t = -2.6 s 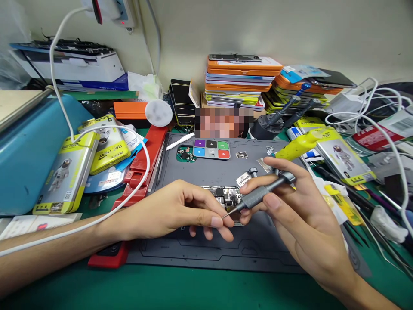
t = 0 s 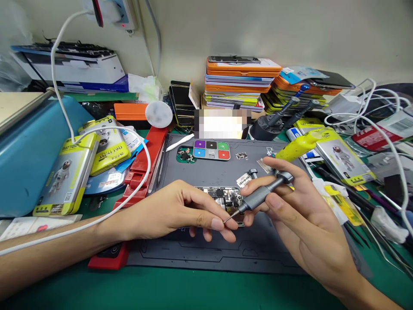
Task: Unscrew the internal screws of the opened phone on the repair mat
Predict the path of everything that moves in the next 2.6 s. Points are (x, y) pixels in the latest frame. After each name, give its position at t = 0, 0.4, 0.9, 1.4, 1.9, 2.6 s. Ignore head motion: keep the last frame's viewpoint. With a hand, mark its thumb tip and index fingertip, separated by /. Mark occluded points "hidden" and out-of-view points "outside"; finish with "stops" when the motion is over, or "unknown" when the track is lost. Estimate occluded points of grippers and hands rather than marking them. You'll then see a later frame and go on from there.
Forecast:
gray precision screwdriver: (258, 196) (260, 197) (260, 198) (257, 196) (274, 202) (259, 206)
left hand: (230, 225)/(236, 228) (229, 225)/(235, 228) (230, 226)/(235, 228) (231, 223)/(238, 224) (217, 180)/(212, 205) (223, 185)/(215, 209)
right hand: (270, 191)/(266, 160) (268, 189)/(266, 161) (267, 189)/(267, 162) (268, 187)/(263, 161) (263, 209)/(280, 177) (251, 214)/(258, 182)

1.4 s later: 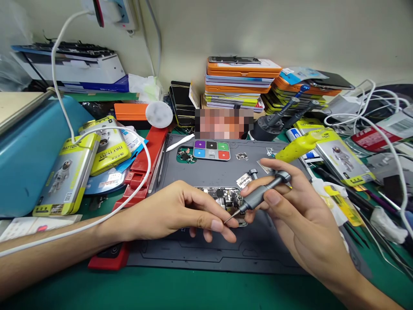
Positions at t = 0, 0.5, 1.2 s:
gray precision screwdriver: (257, 196) (273, 203) (258, 207)
left hand: (230, 224)/(237, 224) (217, 180)/(211, 206) (223, 186)/(215, 210)
right hand: (267, 188)/(263, 162) (262, 209)/(280, 178) (251, 215)/(258, 183)

